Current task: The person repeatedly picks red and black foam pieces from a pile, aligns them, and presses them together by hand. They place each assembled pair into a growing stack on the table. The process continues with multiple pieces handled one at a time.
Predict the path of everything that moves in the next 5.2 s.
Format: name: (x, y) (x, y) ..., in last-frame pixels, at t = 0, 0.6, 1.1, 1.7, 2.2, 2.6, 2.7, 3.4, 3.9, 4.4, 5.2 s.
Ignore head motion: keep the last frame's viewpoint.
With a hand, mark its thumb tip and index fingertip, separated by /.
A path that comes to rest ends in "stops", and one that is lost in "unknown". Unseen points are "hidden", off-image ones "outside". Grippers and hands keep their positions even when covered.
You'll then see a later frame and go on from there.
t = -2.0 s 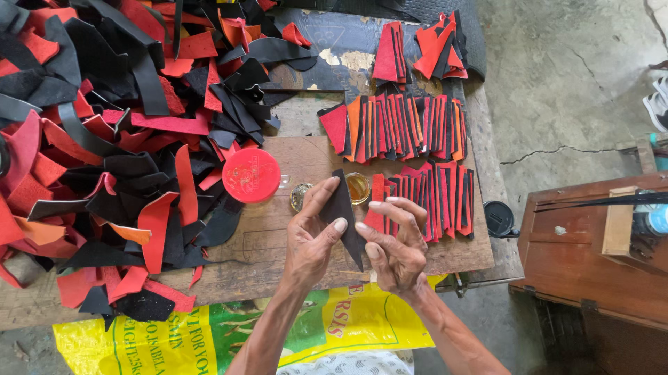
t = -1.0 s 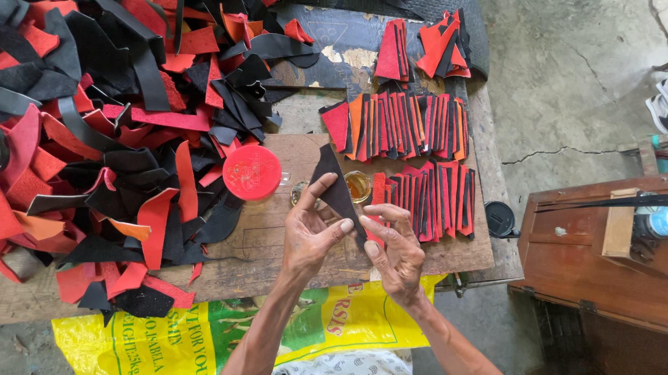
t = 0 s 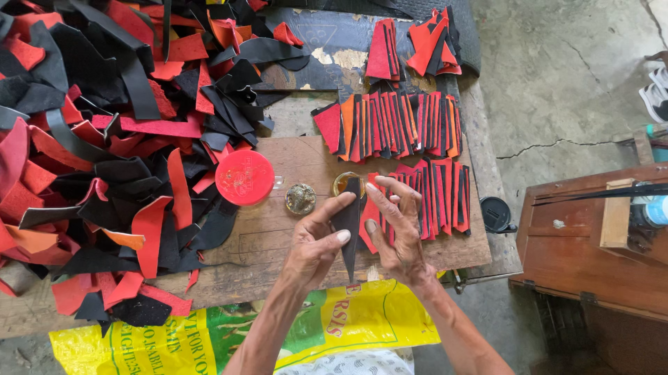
tapered black foam piece: (348, 222) (352, 224) (342, 214) (348, 223) (354, 230) (345, 211) (340, 201) (349, 97) (377, 55) (378, 58) (377, 49)
left hand: (345, 239)/(348, 199) (350, 242)/(357, 199) (346, 232)/(343, 186) (350, 239)/(350, 195) (355, 249)/(360, 207) (350, 228)/(347, 186) (346, 216)/(336, 176) (349, 116)/(346, 79) (377, 68)/(372, 44) (377, 73)/(373, 50) (416, 79)/(418, 65)
right hand: (370, 224)/(368, 189) (377, 215)/(370, 188) (372, 232)/(360, 215) (384, 218)/(366, 200) (392, 204)/(376, 182) (373, 233)/(361, 210) (369, 245)/(358, 222) (420, 221)/(415, 199) (426, 204)/(429, 181) (422, 198)/(427, 175) (432, 198)/(438, 175)

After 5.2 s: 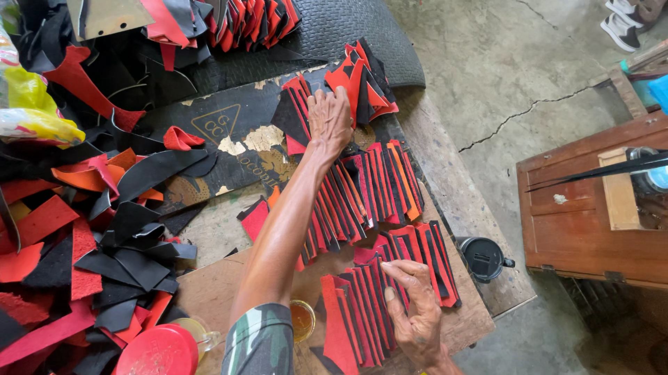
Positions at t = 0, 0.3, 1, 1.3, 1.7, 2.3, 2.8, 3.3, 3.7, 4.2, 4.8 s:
tapered red foam piece: (345, 83) (355, 91) (255, 201) (196, 327) outside (236, 367) outside outside outside outside outside
left hand: (343, 117)/(339, 102) (340, 104)/(339, 100) (260, 245)/(251, 206) (223, 325)/(204, 320) (173, 372)/(144, 355) (243, 359)/(235, 330) outside/(262, 340) outside/(266, 343) outside/(270, 346) outside/(262, 347) outside/(265, 342)
right hand: (388, 291)/(387, 265) (389, 301)/(385, 276) (326, 315)/(289, 315) (311, 326)/(286, 329) (319, 325)/(293, 332) (320, 326)/(294, 328) outside/(277, 361) outside outside/(275, 357) outside outside

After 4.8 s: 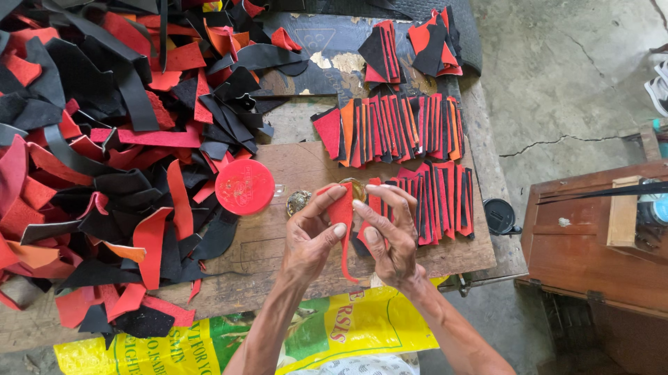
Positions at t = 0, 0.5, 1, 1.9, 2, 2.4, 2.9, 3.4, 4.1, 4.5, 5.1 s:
tapered red foam piece: (341, 213) (343, 210) (341, 207) (337, 206) (335, 203) (324, 203) (325, 196) (331, 195) (326, 189) stops
left hand: (345, 229)/(342, 190) (348, 227)/(344, 188) (349, 222)/(339, 182) (344, 220)/(335, 184) (343, 219)/(337, 191) (329, 226)/(321, 197) (336, 232)/(328, 192) (345, 239)/(335, 188) (339, 231)/(328, 182) (337, 235)/(325, 179) (338, 231)/(325, 175)
right hand: (367, 229)/(358, 202) (361, 231)/(356, 196) (365, 234)/(358, 209) (387, 222)/(370, 217) (366, 215)/(358, 205) (367, 208)/(354, 203) (370, 197)/(363, 203) (356, 225)/(346, 200) (368, 236)/(351, 239) (357, 248)/(346, 216) (358, 251)/(345, 221)

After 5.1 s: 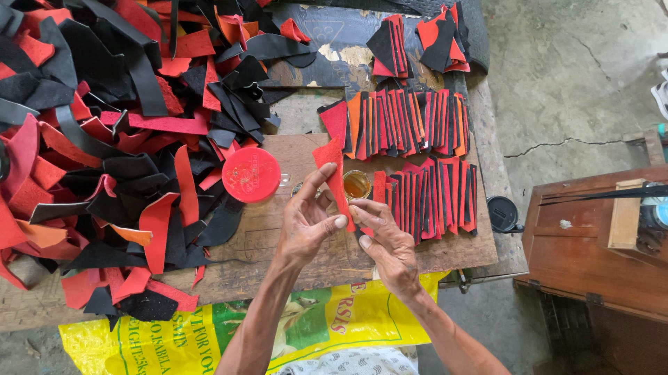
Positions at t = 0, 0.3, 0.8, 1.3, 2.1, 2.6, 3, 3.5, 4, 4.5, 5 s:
tapered red foam piece: (333, 175) (329, 171) (324, 169) (325, 168) (363, 203) (357, 193) (363, 64) (385, 49) (383, 52) (389, 47) (389, 47)
bunch of red and black foam pieces: (445, 40) (445, 40) (445, 40) (445, 40) (445, 40) (445, 40) (445, 40) (445, 40) (445, 40) (445, 40) (460, 44)
wide black foam piece: (437, 48) (437, 48) (437, 48) (437, 48) (437, 48) (437, 48) (437, 48) (437, 48) (437, 48) (437, 48) (451, 54)
left hand: (346, 222)/(333, 166) (344, 217)/(328, 163) (340, 214)/(322, 162) (339, 214)/(322, 162) (357, 235)/(362, 188) (356, 223)/(355, 178) (359, 100)/(356, 58) (383, 66)/(380, 35) (382, 67)/(377, 42) (380, 54)/(383, 56) (441, 65)/(441, 54)
right hand: (364, 242)/(353, 212) (370, 239)/(356, 220) (370, 244)/(354, 230) (373, 244)/(352, 232) (372, 222)/(385, 171) (397, 234)/(378, 221) (435, 221)/(437, 197) (437, 219)/(441, 196) (431, 212)/(437, 189) (453, 195)/(457, 174) (485, 57)/(517, 44)

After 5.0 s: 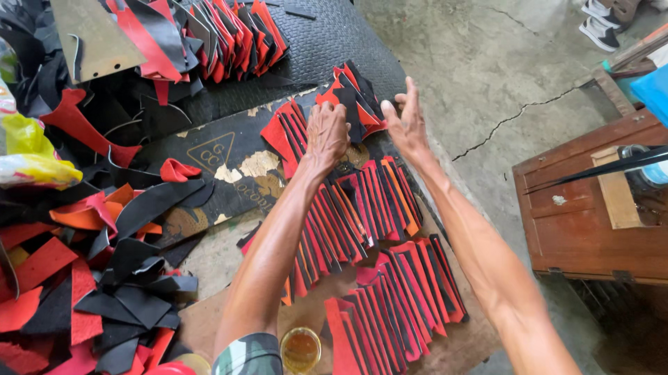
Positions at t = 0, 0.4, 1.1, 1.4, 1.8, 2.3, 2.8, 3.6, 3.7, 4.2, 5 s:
bunch of red and black foam pieces: (354, 99) (348, 89) (351, 87) (353, 72) (249, 68) (206, 168) (209, 174) (178, 211) stops
wide black foam piece: (350, 112) (348, 100) (347, 100) (348, 91) (250, 99) (206, 190) (202, 204) (51, 290) outside outside outside
left hand: (345, 126)/(340, 116) (359, 127)/(347, 117) (359, 127)/(347, 118) (358, 117)/(344, 105) (270, 133)/(245, 117) (227, 216)/(200, 202) (201, 208)/(189, 199) (69, 296)/(40, 277) outside/(69, 362) outside outside
right hand: (386, 104)/(413, 76) (360, 103)/(390, 77) (356, 111)/(387, 75) (355, 99)/(390, 58) (265, 106)/(302, 43) (220, 196)/(249, 147) (227, 190)/(248, 144) (282, 282)/(261, 267) (307, 329)/(274, 329) (326, 362)/(293, 367) (315, 359)/(300, 358)

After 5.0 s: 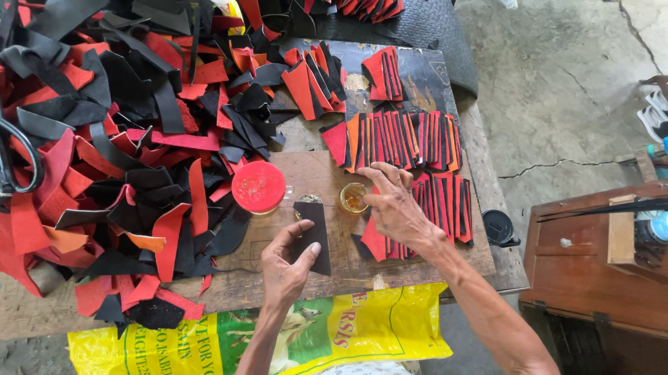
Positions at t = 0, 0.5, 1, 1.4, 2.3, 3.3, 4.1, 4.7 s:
wide black foam piece: (312, 237) (317, 234) (348, 232) (348, 234) (337, 222) (328, 212) (341, 229) (349, 227)
left hand: (317, 246)/(311, 223) (324, 243)/(319, 216) (357, 255)/(349, 210) (358, 257)/(351, 212) (351, 246)/(336, 200) (343, 232)/(320, 192) (349, 251)/(339, 206) (361, 249)/(350, 206)
right hand: (376, 208)/(365, 204) (380, 210)/(366, 203) (368, 226)/(371, 194) (369, 226)/(366, 199) (362, 247)/(358, 224) (368, 259)/(364, 244) (391, 237)/(382, 212) (377, 239)/(366, 210)

